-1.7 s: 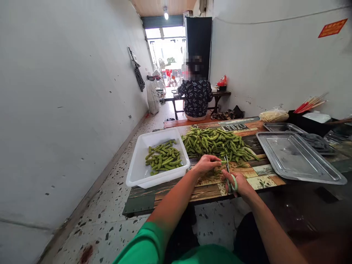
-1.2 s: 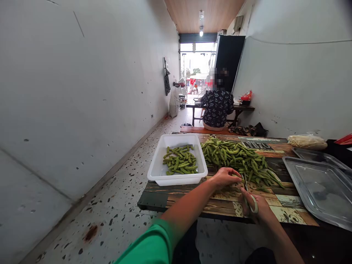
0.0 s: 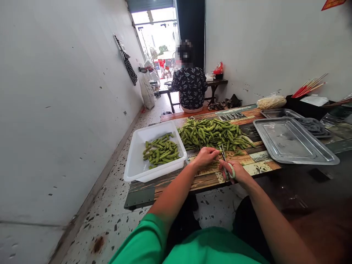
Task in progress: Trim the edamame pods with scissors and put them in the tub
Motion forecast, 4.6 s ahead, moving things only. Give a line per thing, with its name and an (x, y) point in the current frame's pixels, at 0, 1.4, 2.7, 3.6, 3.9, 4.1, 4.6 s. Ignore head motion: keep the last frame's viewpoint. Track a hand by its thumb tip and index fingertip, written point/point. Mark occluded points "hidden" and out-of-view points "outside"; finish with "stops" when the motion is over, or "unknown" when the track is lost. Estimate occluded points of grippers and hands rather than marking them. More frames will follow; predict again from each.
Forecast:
handful of green edamame pods: (218, 153) (219, 149) (220, 150) (210, 148) (210, 151) (214, 149) (219, 151)
left hand: (221, 151)/(217, 159) (218, 149)/(219, 150) (224, 147)/(215, 149) (212, 147)/(212, 147) (212, 152)/(213, 151) (216, 150)/(215, 149) (221, 153)/(223, 152)

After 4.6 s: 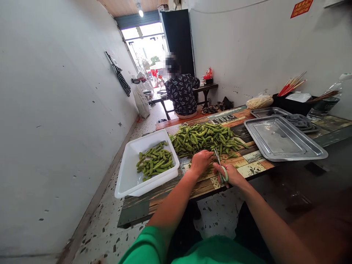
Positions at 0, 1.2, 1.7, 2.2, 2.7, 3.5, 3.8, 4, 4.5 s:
handful of green edamame pods: (212, 155) (204, 148) (208, 150) (213, 156) (213, 156) hidden hidden hidden hidden
left hand: (214, 157)/(216, 156) (208, 148)/(208, 148) (213, 150)/(212, 151) (217, 153)/(214, 155) (217, 153)/(213, 156) (158, 134)/(158, 129) (195, 137)/(197, 130) (203, 143)/(205, 133) (205, 152)/(207, 149)

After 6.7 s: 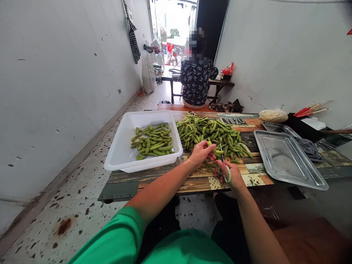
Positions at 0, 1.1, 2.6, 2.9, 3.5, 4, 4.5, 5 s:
scissors with pale green handles: (224, 166) (236, 159) (226, 161) (225, 160) (225, 161) (233, 163) (226, 159) (225, 160)
left hand: (218, 143)/(210, 147) (213, 154)/(214, 156) (214, 148)/(214, 146) (214, 142)/(212, 142) (217, 146)/(210, 145) (214, 149)/(214, 148) (212, 146)/(211, 144) (217, 149)/(216, 149)
right hand: (217, 160)/(214, 165) (228, 156)/(226, 155) (217, 162)/(220, 166) (215, 161)/(219, 166) (216, 157)/(219, 166) (226, 160)/(225, 163) (217, 159)/(219, 163) (216, 159)/(221, 166)

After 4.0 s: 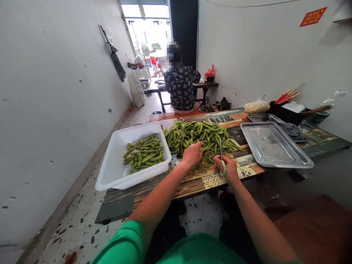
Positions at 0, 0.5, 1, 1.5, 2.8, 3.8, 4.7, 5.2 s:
scissors with pale green handles: (221, 159) (215, 157) (213, 158) (213, 158) (222, 157) (216, 156) stops
right hand: (214, 158)/(215, 161) (206, 158)/(210, 162) (205, 159)/(211, 165) (204, 157)/(211, 165) (213, 154)/(214, 159) (207, 158)/(212, 163) (206, 157)/(211, 164) (206, 154)/(208, 161)

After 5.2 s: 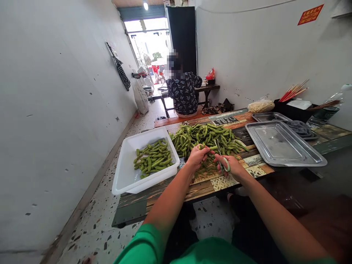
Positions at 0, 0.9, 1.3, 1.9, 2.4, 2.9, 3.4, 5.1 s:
scissors with pale green handles: (222, 158) (233, 157) (237, 156) (228, 156) (224, 159) (225, 160) (225, 159) hidden
handful of green edamame pods: (204, 148) (203, 151) (211, 150) (205, 147) (208, 150) (209, 152) (205, 147) (223, 153)
left hand: (212, 147)/(207, 149) (204, 139)/(203, 147) (215, 151)/(215, 149) (213, 147)/(210, 148) (212, 150)/(213, 148) (215, 153)/(214, 152) (210, 146)/(207, 149) (230, 153)/(224, 153)
right hand: (214, 155)/(216, 162) (227, 154)/(227, 157) (231, 152)/(227, 156) (220, 156)/(223, 159) (216, 160)/(223, 165) (217, 162)/(229, 168) (217, 156)/(218, 164) unknown

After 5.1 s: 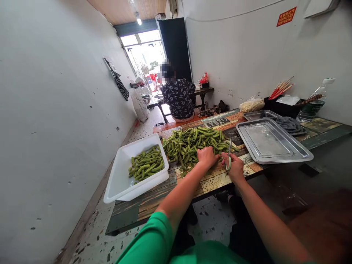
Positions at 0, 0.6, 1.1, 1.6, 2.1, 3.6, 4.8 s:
scissors with pale green handles: hidden (213, 162) (214, 163) (214, 163) (213, 159) (214, 169) (213, 161)
handful of green edamame pods: (213, 155) (200, 153) (201, 156) (194, 150) (199, 152) (197, 153) (195, 151)
left hand: (219, 154)/(214, 155) (202, 151)/(203, 149) (203, 154)/(206, 154) (197, 146)/(193, 147) (203, 151)/(201, 151) (199, 149)/(199, 149) (200, 147)/(202, 148)

